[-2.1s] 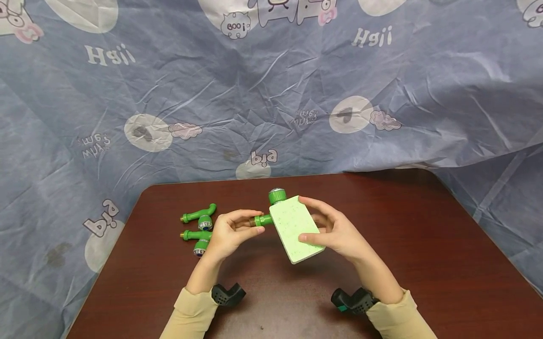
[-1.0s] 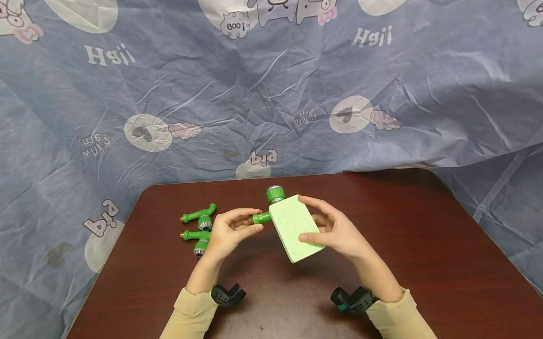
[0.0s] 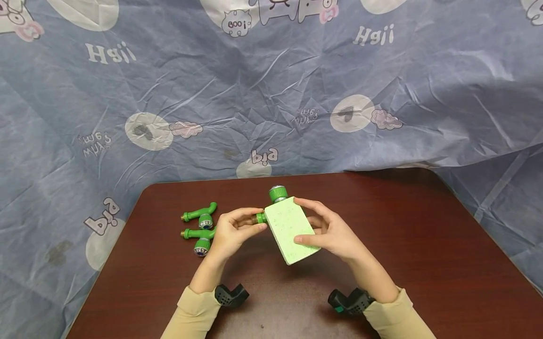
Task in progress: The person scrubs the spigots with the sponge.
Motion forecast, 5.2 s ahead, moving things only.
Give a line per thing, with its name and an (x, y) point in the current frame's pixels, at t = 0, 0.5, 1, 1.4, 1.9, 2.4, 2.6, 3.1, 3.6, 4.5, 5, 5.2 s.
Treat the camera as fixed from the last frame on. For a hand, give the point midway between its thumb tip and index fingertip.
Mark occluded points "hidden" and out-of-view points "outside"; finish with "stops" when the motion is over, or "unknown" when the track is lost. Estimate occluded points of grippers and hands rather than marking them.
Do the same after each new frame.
light green sponge: (292, 230) (305, 219) (296, 229) (313, 216) (310, 216) (306, 219) (312, 215) (309, 217) stops
green plastic spigot: (265, 217) (275, 209) (268, 217) (281, 213) (283, 218) (280, 222) (280, 213) (279, 213) (278, 213) (277, 216) stops
right hand: (301, 221) (315, 211) (305, 220) (323, 208) (322, 208) stops

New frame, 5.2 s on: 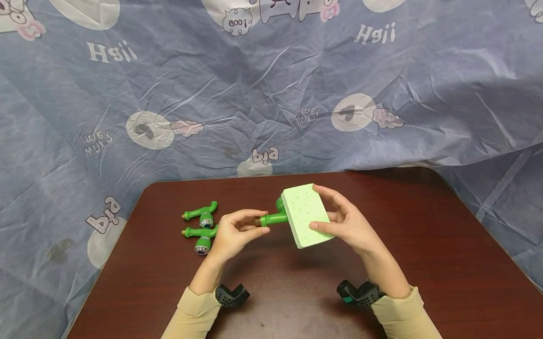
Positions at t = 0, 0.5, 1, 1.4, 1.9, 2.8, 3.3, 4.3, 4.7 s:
light green sponge: (307, 216) (306, 216) (307, 216) (297, 227) (292, 232) (292, 231) (291, 227) (302, 219) (294, 225)
green plastic spigot: (282, 216) (281, 218) (279, 215) (267, 216) (263, 216) (263, 216) (263, 216) (271, 211) (265, 216)
left hand: (272, 222) (272, 222) (270, 220) (269, 218) (269, 218) (270, 218) (270, 218) (264, 215) (269, 219)
right hand: (318, 207) (317, 208) (317, 209) (307, 219) (302, 222) (301, 223) (302, 219) (314, 209) (306, 215)

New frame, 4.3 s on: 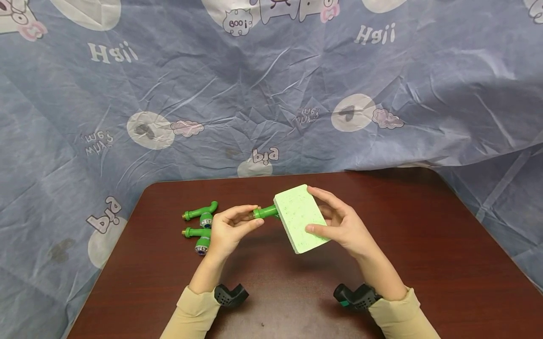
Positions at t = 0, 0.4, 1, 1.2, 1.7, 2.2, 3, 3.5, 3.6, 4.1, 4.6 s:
right hand: (314, 209) (306, 215) (319, 206) (314, 209) (308, 215) (317, 209) (313, 214) (306, 222) (308, 221) (319, 210) (315, 213)

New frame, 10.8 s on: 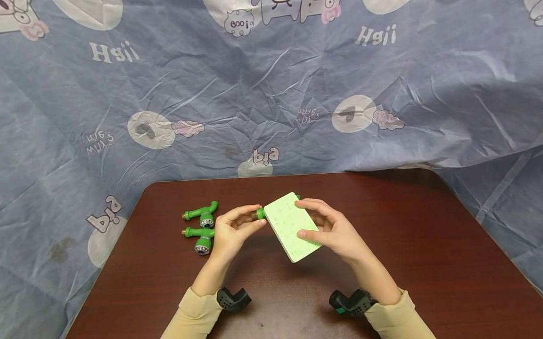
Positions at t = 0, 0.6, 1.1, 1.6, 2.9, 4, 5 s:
light green sponge: (293, 227) (304, 226) (309, 218) (296, 225) (305, 216) (298, 220) (300, 220)
green plastic spigot: (262, 213) (271, 208) (279, 211) (264, 214) (278, 213) (270, 215) (272, 215)
right hand: (303, 221) (314, 221) (320, 212) (306, 220) (317, 210) stops

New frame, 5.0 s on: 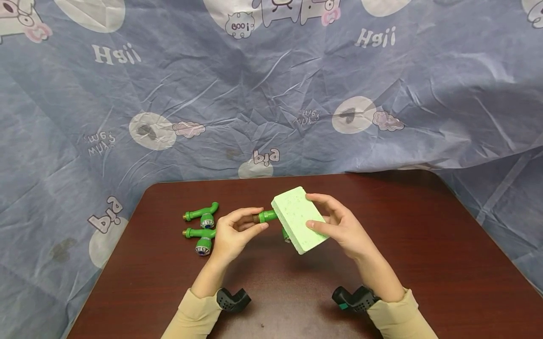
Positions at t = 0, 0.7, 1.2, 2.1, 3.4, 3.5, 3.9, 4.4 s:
light green sponge: (300, 220) (305, 216) (311, 216) (312, 218) (309, 214) (311, 215) (302, 221) (310, 215)
left hand: (269, 219) (266, 215) (266, 215) (265, 212) (263, 211) (261, 210) (264, 212) (257, 209)
right hand: (313, 212) (318, 211) (323, 211) (325, 214) (321, 210) (323, 210) (316, 215) (322, 211)

